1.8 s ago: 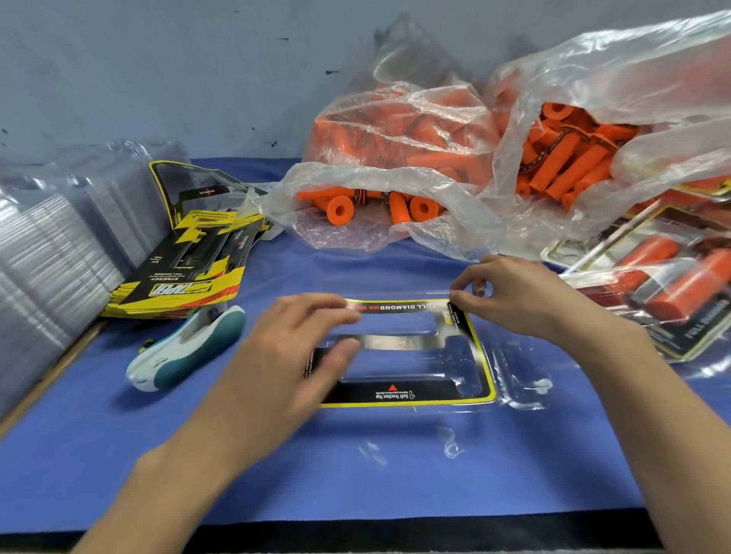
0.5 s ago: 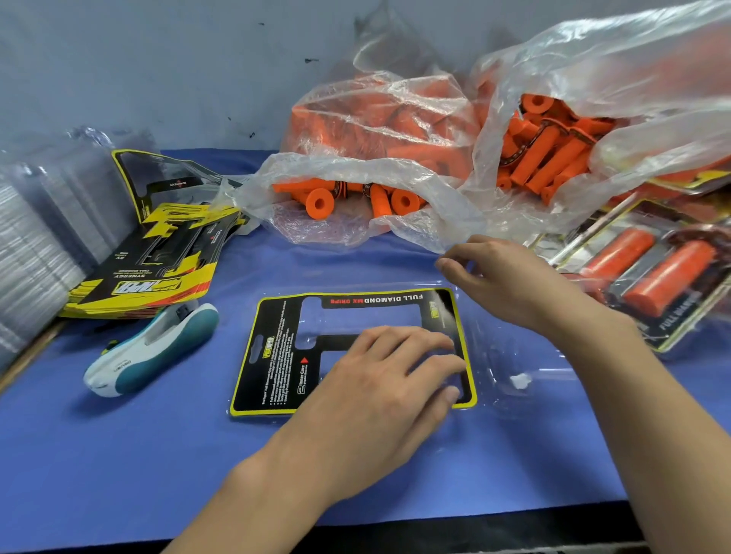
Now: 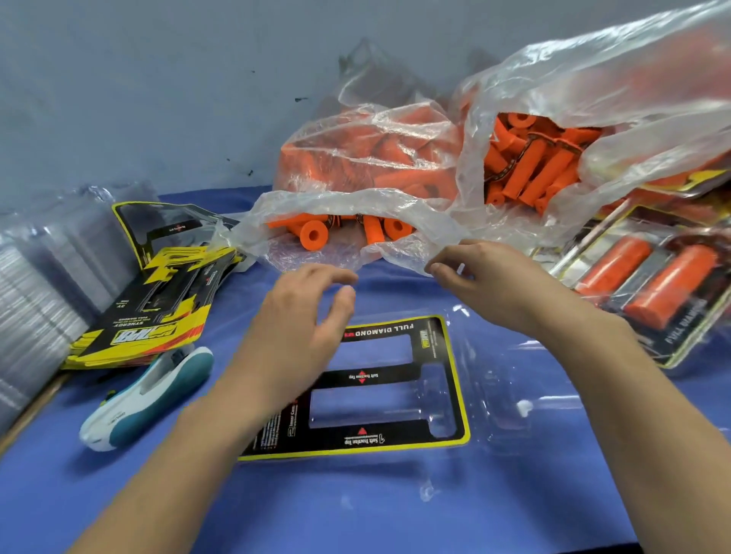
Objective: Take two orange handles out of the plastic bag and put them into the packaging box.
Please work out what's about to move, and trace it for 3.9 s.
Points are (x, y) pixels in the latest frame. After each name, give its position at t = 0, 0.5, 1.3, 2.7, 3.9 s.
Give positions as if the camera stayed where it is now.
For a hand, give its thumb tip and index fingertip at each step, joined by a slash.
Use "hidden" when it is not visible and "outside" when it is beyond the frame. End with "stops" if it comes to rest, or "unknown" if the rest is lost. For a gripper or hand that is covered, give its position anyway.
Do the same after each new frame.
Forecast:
orange handlebar grip: (314, 234) (315, 232) (327, 221) (296, 217) (295, 192)
left hand: (349, 290)/(358, 283) (318, 242)/(298, 229) (323, 211)/(324, 208) (280, 242)/(291, 217) (283, 246)/(302, 225)
right hand: (434, 262)/(425, 270) (456, 243)/(441, 254) (448, 248)/(434, 253) (288, 257)/(283, 227) (304, 264)/(308, 225)

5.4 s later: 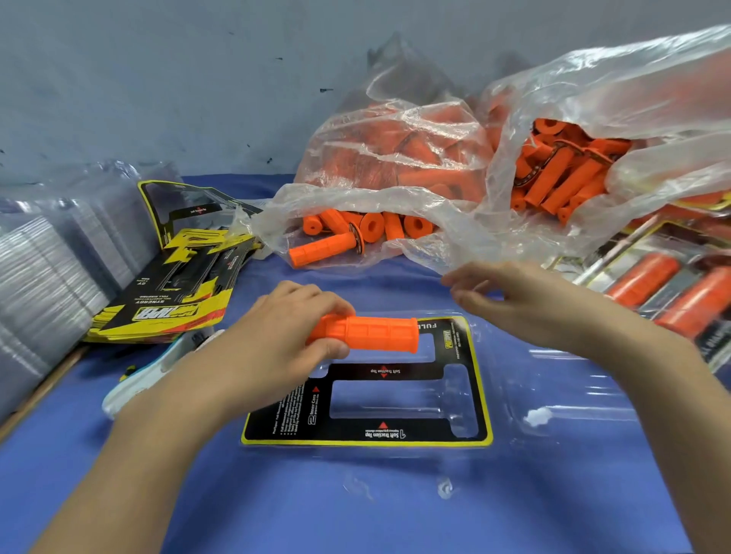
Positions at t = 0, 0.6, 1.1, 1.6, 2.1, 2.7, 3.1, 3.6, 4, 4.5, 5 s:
orange handlebar grip: (356, 334) (370, 343) (379, 344) stops
orange handlebar grip: hidden hidden hidden hidden hidden hidden hidden hidden hidden (580, 185) (431, 240)
left hand: (351, 340)/(358, 310) (367, 343)/(370, 315) (374, 344)/(378, 315) (372, 338)/(382, 315) (255, 274)/(265, 259) (304, 274)/(317, 261) (536, 218)/(552, 208) (544, 184)/(558, 186) (561, 185)/(541, 188) (551, 206)/(548, 178) (410, 284)/(420, 234)
right hand: (459, 295)/(438, 286) (447, 316)/(433, 302) (449, 313)/(433, 300) (452, 313)/(433, 300) (452, 307)/(435, 300) (466, 290)/(448, 285) (519, 248)/(501, 244) (626, 196)/(598, 196) (644, 199)/(617, 194) (662, 167)/(661, 158) (470, 215)/(463, 243)

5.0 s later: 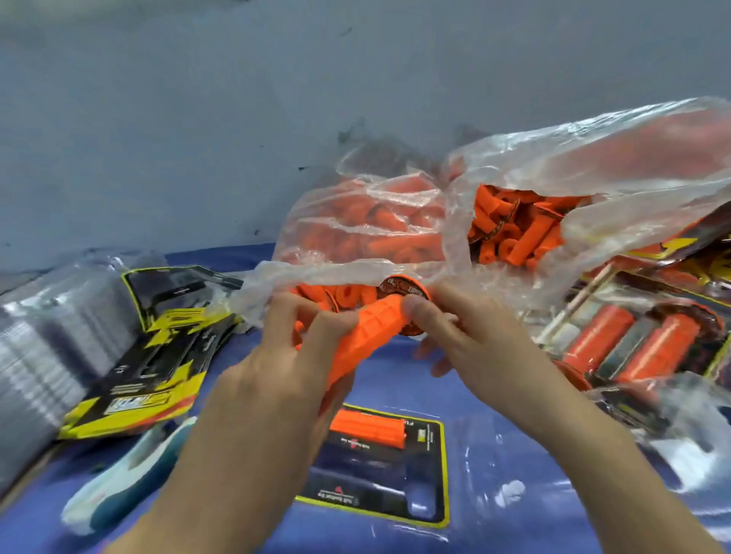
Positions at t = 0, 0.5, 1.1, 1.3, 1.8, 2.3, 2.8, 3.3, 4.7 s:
orange handlebar grip: (368, 329) (307, 371) (301, 372) (298, 347) (300, 374) (371, 464) (378, 480) (359, 487) (359, 487)
left hand: (351, 374)/(353, 327) (288, 396)/(293, 356) (257, 403)/(293, 373) (285, 370)/(277, 345) (274, 399)/(285, 357) (339, 479)/(357, 443) (340, 524)/(358, 478) (310, 410)/(324, 391) (206, 408)/(228, 393)
right hand: (407, 299)/(407, 322) (351, 315)/(362, 348) (345, 326)/(362, 348) (344, 309)/(359, 328) (392, 326)/(381, 317) (435, 395)/(416, 361) (410, 398)/(411, 379) (407, 394)/(405, 374) (406, 382)/(397, 362)

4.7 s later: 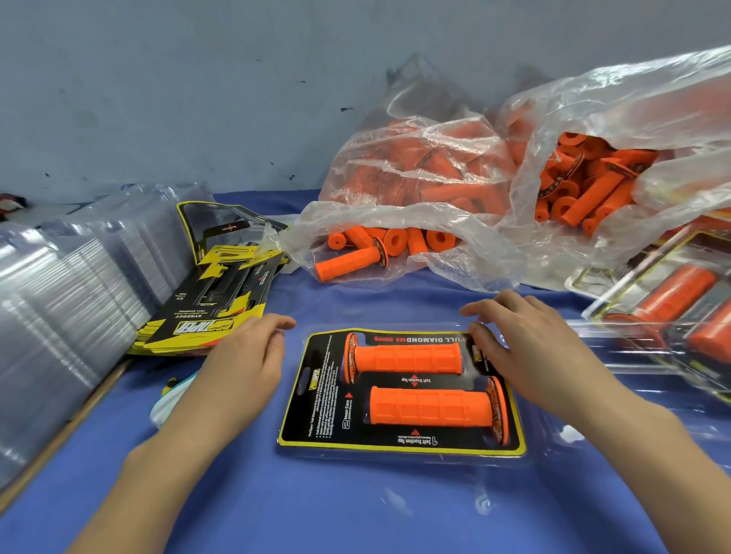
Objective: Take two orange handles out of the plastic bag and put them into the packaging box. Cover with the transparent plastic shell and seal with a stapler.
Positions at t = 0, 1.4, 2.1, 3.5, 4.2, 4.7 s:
black and yellow printed card: (402, 387) (361, 365) (368, 369) (382, 360) (399, 357) (378, 353)
clear plastic clamshell: (520, 400) (458, 340) (450, 337) (381, 351) (398, 350) (377, 350)
orange handlebar grip: (402, 359) (363, 334) (372, 339) (388, 337) (404, 336) (384, 332)
orange handlebar grip: (437, 408) (400, 367) (407, 377) (427, 369) (436, 370) (405, 371)
left hand: (275, 334)/(293, 323) (261, 361)/(264, 385) (267, 363)/(270, 386) (389, 404)/(395, 397) (374, 399)/(367, 401) (333, 389)/(328, 393)
right hand: (472, 324)/(460, 306) (538, 358)/(539, 346) (508, 372)/(498, 361) (492, 419)/(451, 391) (488, 396)/(464, 392) (476, 402)/(479, 398)

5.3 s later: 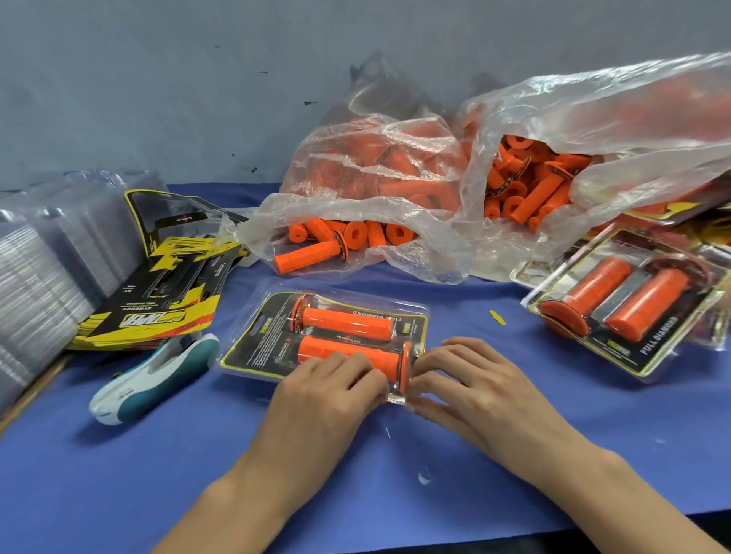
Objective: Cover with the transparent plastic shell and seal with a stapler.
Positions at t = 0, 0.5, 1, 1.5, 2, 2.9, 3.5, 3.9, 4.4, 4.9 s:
black and yellow printed card: (329, 338) (344, 345) (344, 344) (353, 342) (357, 339) (385, 340) (368, 357) (360, 345) (345, 355) (347, 353)
clear plastic clamshell: (329, 337) (344, 344) (344, 343) (353, 341) (357, 338) (385, 337) (368, 357) (360, 345) (345, 355) (347, 353)
orange handlebar grip: (342, 321) (363, 327) (365, 327) (372, 326) (373, 324) (393, 322) (362, 333) (350, 323) (329, 334) (327, 337)
orange handlebar grip: (356, 358) (361, 361) (361, 361) (366, 360) (376, 359) (421, 352) (413, 338) (399, 323) (376, 325) (363, 321)
left hand: (378, 389)/(371, 398) (371, 396)/(364, 402) (370, 396)/(364, 399) (373, 395)/(366, 397) (394, 397)/(387, 398) (377, 382)/(369, 391) (388, 441)/(377, 447) (374, 413)/(361, 418) (354, 421)/(346, 431) (314, 407)/(332, 394)
right hand: (407, 394)/(415, 389) (413, 386)/(418, 389) (409, 393)/(410, 397) (407, 414)/(413, 394) (409, 402)/(423, 399) (447, 372)/(449, 378) (459, 367)/(440, 357) (394, 396)/(394, 406) (396, 410)/(362, 397) (407, 435)/(378, 398)

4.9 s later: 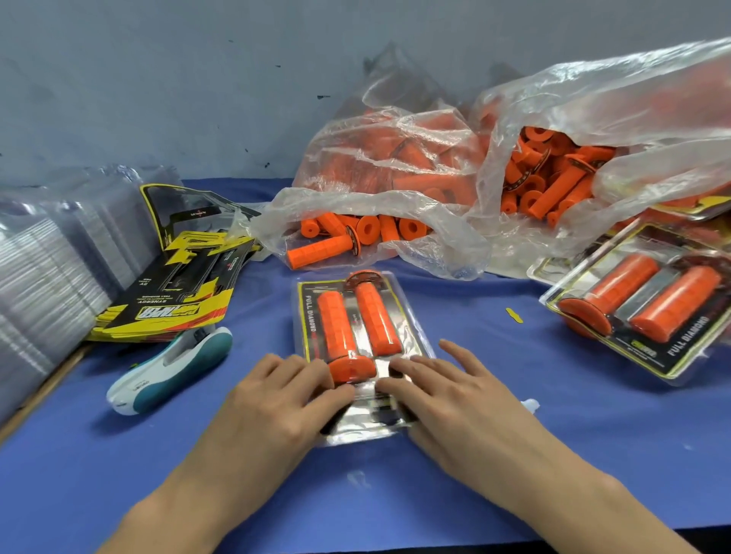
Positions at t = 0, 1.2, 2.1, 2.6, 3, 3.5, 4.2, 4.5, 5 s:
black and yellow printed card: (360, 348) (374, 341) (413, 337) (417, 340) (416, 346) (422, 353) (418, 346) (420, 341) (412, 342)
clear plastic clamshell: (360, 348) (374, 340) (418, 332) (422, 332) (420, 341) (426, 346) (422, 338) (423, 334) (414, 338)
orange handlebar grip: (339, 332) (353, 348) (399, 350) (411, 353) (413, 357) (427, 359) (424, 356) (417, 350) (391, 356)
orange handlebar grip: (376, 316) (350, 311) (374, 322) (374, 329) (375, 334) (377, 347) (375, 333) (375, 327) (368, 325)
left hand: (326, 403)/(344, 390) (363, 381)/(360, 388) (346, 382)/(343, 384) (368, 387)/(361, 393) (338, 385)/(343, 388) (335, 382)/(332, 382) (333, 399)/(331, 373) (350, 394)/(339, 395) (328, 390)/(320, 387)
right hand: (420, 433)/(390, 395) (449, 395)/(427, 386) (413, 377)/(403, 374) (380, 388)/(385, 393) (396, 391)/(397, 392) (393, 413)/(397, 417) (396, 406)/(377, 401) (388, 394)/(364, 384) (384, 379)/(383, 377)

